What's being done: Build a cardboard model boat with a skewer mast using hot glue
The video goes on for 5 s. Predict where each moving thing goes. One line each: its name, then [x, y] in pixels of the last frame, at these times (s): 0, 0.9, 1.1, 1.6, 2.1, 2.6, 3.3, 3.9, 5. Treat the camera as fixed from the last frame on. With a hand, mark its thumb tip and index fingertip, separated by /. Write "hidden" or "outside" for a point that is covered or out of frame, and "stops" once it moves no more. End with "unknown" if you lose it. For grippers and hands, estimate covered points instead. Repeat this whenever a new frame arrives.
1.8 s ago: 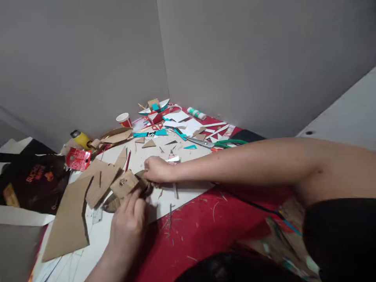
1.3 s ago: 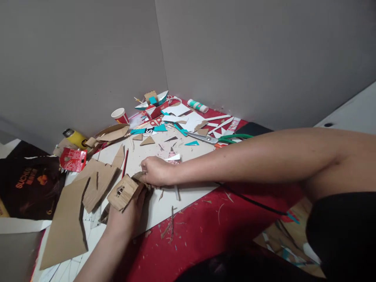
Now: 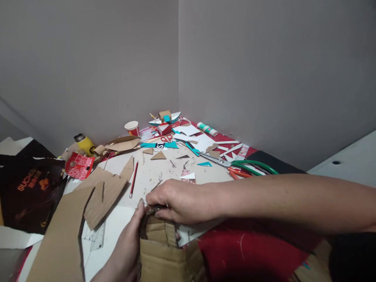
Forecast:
brown cardboard model boat: [166, 252] [167, 255] [165, 254] [166, 247] [172, 248] [167, 249] [158, 242] [157, 249] [155, 244]
left hand: [146, 201]/[167, 209] [141, 218]/[145, 205] [138, 210]/[145, 202] [147, 211]/[147, 209] [152, 213]/[153, 208] [149, 214]/[149, 212] [148, 204]/[157, 204] [148, 205]/[154, 212] [145, 204]/[149, 205]
right hand: [159, 215]/[155, 218] [155, 214]/[157, 220] [152, 213]/[149, 212] [161, 207]/[161, 214] [162, 212]/[160, 215] [156, 213]/[155, 218] [149, 209]/[149, 203] [155, 212]/[151, 208] [154, 204]/[148, 209]

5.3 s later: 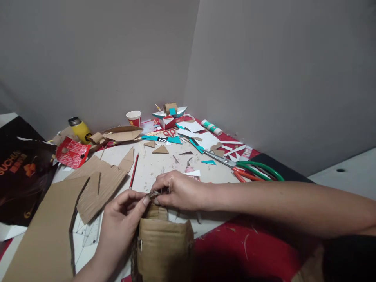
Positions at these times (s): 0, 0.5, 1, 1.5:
left hand: [151, 198]/[148, 199] [151, 196]/[147, 197] [152, 200]/[151, 203] [157, 205]/[148, 204]

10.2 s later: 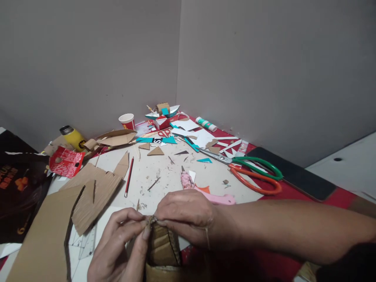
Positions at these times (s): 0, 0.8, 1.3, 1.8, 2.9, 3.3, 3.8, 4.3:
brown cardboard model boat: [164, 259] [164, 260] [164, 260] [166, 262] [164, 259] [155, 206] [156, 199] [154, 200]
left hand: [145, 230]/[151, 230] [143, 228]/[147, 225] [146, 230]/[152, 225] [150, 229]/[158, 227] [147, 212]/[140, 206] [131, 197]/[129, 190] [145, 204]/[139, 191] [137, 200]/[134, 190]
right hand: [163, 225]/[156, 227] [163, 226]/[155, 227] [160, 221]/[158, 219] [160, 227]/[153, 219] [166, 220]/[156, 213] [168, 178]/[152, 163] [167, 166]/[154, 159] [175, 145]/[169, 138]

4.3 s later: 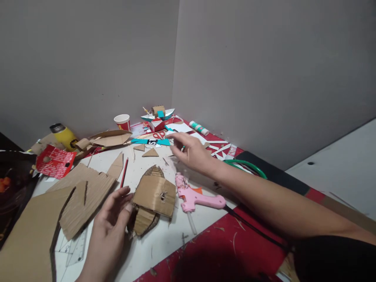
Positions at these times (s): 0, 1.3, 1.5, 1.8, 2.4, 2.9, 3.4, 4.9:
left hand: [132, 200]/[128, 191] [132, 227]/[121, 203] [132, 227]/[121, 203] [131, 226]/[120, 202] [128, 221]/[119, 199] [121, 221]/[115, 201] [119, 236]/[116, 215] [100, 250]/[105, 259]
right hand: [171, 146]/[165, 140] outside/[148, 275] outside outside [246, 254]/[222, 236] [187, 195]/[141, 218] [184, 199]/[146, 206] [251, 191]/[241, 167]

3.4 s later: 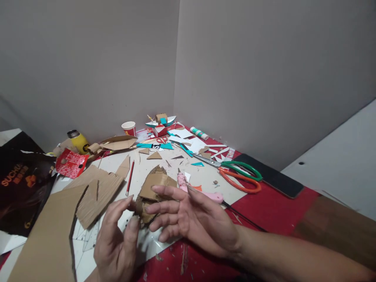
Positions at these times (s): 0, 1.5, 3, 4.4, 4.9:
brown cardboard model boat: [154, 190] [154, 190] [158, 195] [160, 197] [151, 200]
left hand: [131, 219]/[129, 200] [121, 218]/[125, 225] [142, 199]/[148, 193] [148, 205]/[150, 198] [145, 208]/[148, 190]
right hand: [184, 185]/[153, 192] [234, 176]/[227, 159] [169, 228]/[158, 208] [175, 180]/[172, 170] [162, 198]/[161, 197]

